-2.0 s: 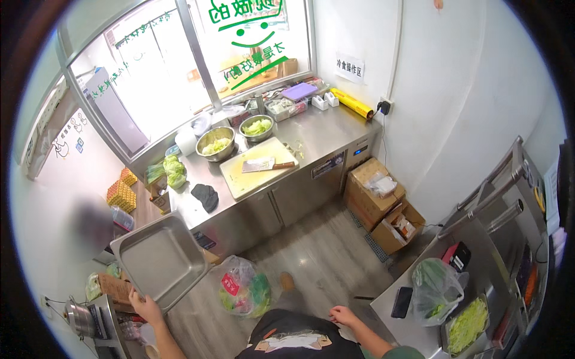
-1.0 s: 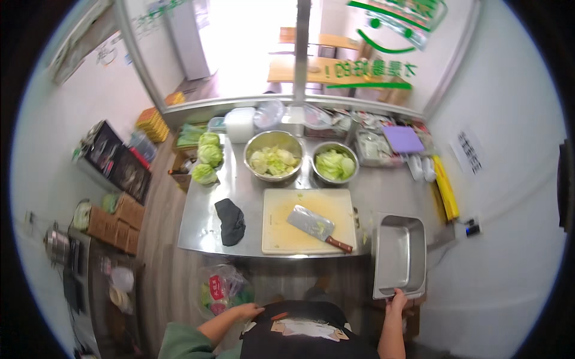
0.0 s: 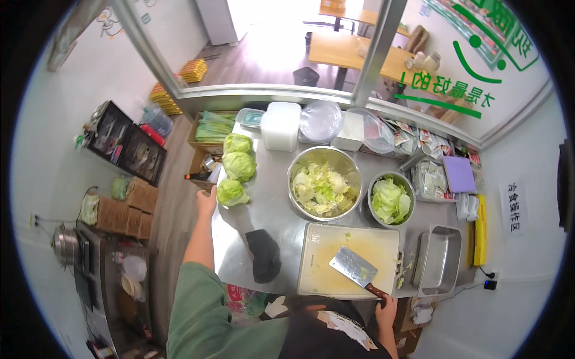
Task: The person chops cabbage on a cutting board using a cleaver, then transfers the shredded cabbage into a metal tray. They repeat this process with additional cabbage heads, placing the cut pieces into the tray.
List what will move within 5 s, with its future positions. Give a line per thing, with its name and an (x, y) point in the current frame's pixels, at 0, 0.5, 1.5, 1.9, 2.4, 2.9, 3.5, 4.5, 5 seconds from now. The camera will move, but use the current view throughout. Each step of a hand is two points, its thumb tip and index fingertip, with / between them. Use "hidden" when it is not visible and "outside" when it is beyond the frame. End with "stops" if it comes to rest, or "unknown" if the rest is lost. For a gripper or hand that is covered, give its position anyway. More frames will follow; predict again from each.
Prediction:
cleaver with wooden handle: (358, 270) (355, 269) (376, 278) (358, 259) (388, 278) (387, 278) (371, 276) (366, 275) (350, 260)
green cabbage head: (232, 193) (237, 204) (339, 263) (336, 263) (331, 257) (344, 267) (344, 257) stops
left hand: (216, 187)/(204, 191) (230, 201)/(225, 197) (340, 258)/(316, 259) (339, 257)/(313, 258) (349, 265)/(354, 252) (345, 253)/(343, 229) (341, 265)/(335, 245) (345, 273)/(335, 258) (342, 273)/(332, 258)
right hand: (380, 304)/(386, 296) (369, 296)/(375, 275) (366, 301)/(371, 297) (349, 282)/(353, 280) (377, 301)/(382, 299) (378, 301)/(382, 300) (367, 298)/(370, 294) (365, 302)/(371, 298) (350, 285)/(355, 284)

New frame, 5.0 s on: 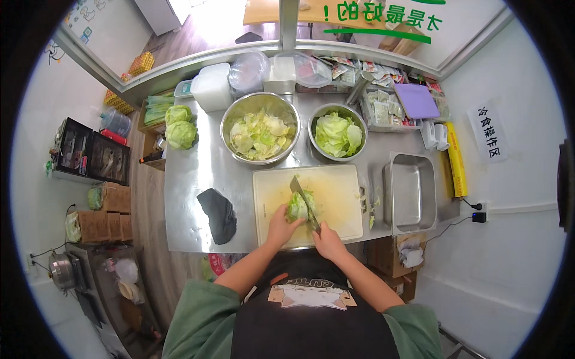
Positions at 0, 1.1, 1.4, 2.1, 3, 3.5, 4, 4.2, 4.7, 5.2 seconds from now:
cleaver with wooden handle: (305, 203) (353, 197) (352, 196) (351, 196) (351, 196) (357, 196) (336, 210) (334, 213) (330, 209) (328, 209)
green cabbage head: (301, 206) (322, 198) (322, 199) (316, 213) (313, 217) (318, 219) stops
left hand: (303, 220)/(291, 206) (288, 198)/(281, 181) (313, 201)/(303, 191) (306, 221)/(302, 209) (306, 222)/(298, 209) (316, 218)/(314, 208) (313, 217)/(312, 208) stops
right hand: (314, 232)/(321, 229) (349, 234)/(354, 220) (343, 229)/(348, 215) (330, 221)/(331, 212) (333, 220)/(339, 210) (350, 231)/(358, 216) (342, 239)/(346, 234) (338, 243)/(343, 240) (333, 239)/(339, 238) (330, 237)/(336, 236)

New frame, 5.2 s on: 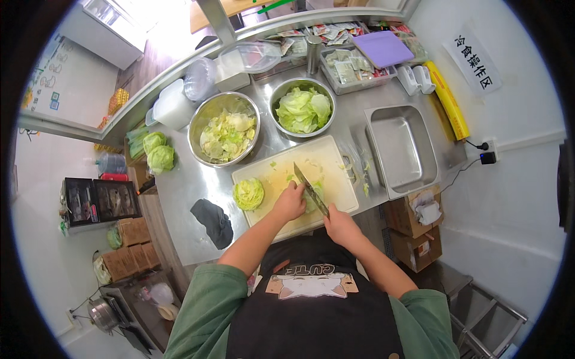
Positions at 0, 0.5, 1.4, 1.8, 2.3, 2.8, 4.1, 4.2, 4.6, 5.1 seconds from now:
cleaver with wooden handle: (311, 189) (309, 189) (307, 191) (300, 185) (297, 185) (297, 185) (291, 186) stops
left hand: (302, 200)/(302, 189) (302, 201)/(302, 190) (301, 202)/(301, 196) (298, 204)/(295, 199) (299, 204)/(296, 197) (299, 205)/(297, 199) (297, 205)/(296, 202) (297, 206)/(296, 203) (295, 207)/(293, 203) (294, 210)/(295, 204)
right hand: (324, 217)/(330, 213) (320, 215)/(327, 212) (320, 216)/(327, 212) (316, 211)/(323, 209) (313, 212)/(320, 208) (313, 213)/(320, 209) (308, 214)/(315, 210) stops

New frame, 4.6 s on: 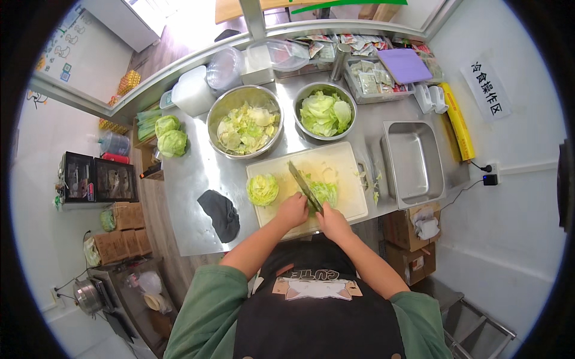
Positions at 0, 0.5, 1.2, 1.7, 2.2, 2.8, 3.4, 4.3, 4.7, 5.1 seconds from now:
cleaver with wooden handle: (305, 188) (304, 189) (304, 195) (304, 195) (303, 195) (300, 202) (304, 190) (374, 185) (449, 166) (407, 170)
green cabbage head: (321, 196) (321, 195) (321, 196) (321, 196) (321, 196) (320, 197) (321, 196) (337, 188) (414, 165) (411, 162)
left hand: (305, 208)/(304, 205) (303, 211)/(305, 205) (305, 208)/(303, 205) (304, 208)/(303, 205) (303, 207)/(302, 204) (300, 208)/(297, 207) (297, 209)/(295, 204) (335, 196)/(320, 181) (403, 175)/(389, 158) (272, 199)/(271, 203)
right hand: (318, 215)/(325, 212) (318, 217)/(325, 215) (320, 221)/(326, 218) (319, 221)/(325, 218) (315, 222)/(322, 218) (319, 225)/(327, 224) (322, 217)/(328, 215) (351, 221)/(350, 221) (429, 197)/(432, 198) (396, 202)/(400, 199)

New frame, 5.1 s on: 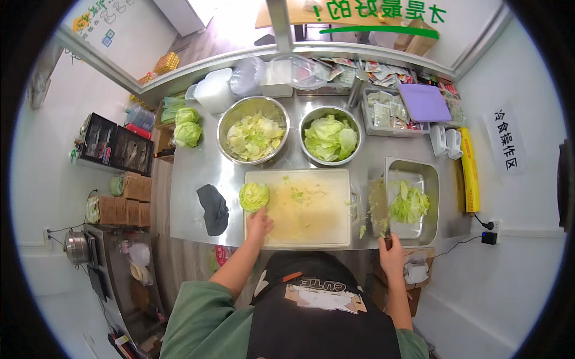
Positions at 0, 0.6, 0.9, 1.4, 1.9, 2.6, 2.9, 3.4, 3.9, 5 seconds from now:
cleaver with wooden handle: (379, 210) (296, 212) (284, 208) (285, 202) (276, 203) (276, 203) (276, 203) (276, 203) (276, 203) (297, 216)
green cabbage half: (254, 196) (279, 202) (279, 213) (286, 213) (290, 215) (292, 215) (298, 215) (297, 215) (295, 215) (292, 212)
pale green cabbage leaf: hidden hidden hidden hidden hidden (303, 209) (304, 207) (318, 174) (333, 137) hidden
left hand: (265, 207)/(264, 210) (273, 210)/(271, 197) (269, 226)/(268, 212) (287, 224)/(280, 203) (287, 227)/(279, 207) (286, 223)/(282, 206) (289, 221)/(284, 206) (293, 224)/(286, 212) (288, 218)/(283, 208) (269, 197)/(267, 193)
right hand: (381, 239)/(386, 237) (336, 240)/(340, 231) (333, 242)/(334, 230) (327, 231)/(326, 216) (306, 219)/(309, 210) (309, 206)/(311, 207) (310, 199)/(311, 199) (323, 168)/(324, 167) (339, 207)/(343, 196) (323, 247)/(326, 235)

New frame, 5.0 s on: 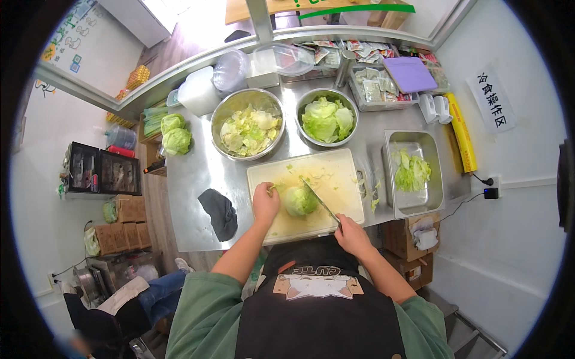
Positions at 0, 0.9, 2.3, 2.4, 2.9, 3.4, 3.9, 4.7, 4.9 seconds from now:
cleaver with wooden handle: (322, 201) (320, 199) (304, 193) (306, 199) (300, 199) (296, 198) (290, 199) (289, 207) (285, 201)
green cabbage half: (300, 200) (308, 206) stops
left hand: (275, 189)/(272, 186) (302, 209)/(297, 204) (303, 211)/(302, 204) (304, 211)/(302, 204) (303, 214)/(302, 205) (304, 213)/(303, 209) (303, 216)/(302, 212) (302, 218)/(301, 217) (302, 219)/(300, 218)
right hand: (339, 229)/(339, 217) (333, 226)/(334, 217) (321, 220)/(326, 217) (321, 223)/(327, 221) (317, 225)/(323, 221) (314, 224)/(320, 220) (311, 223)/(317, 218) (315, 228)/(322, 226) (310, 227)/(316, 225)

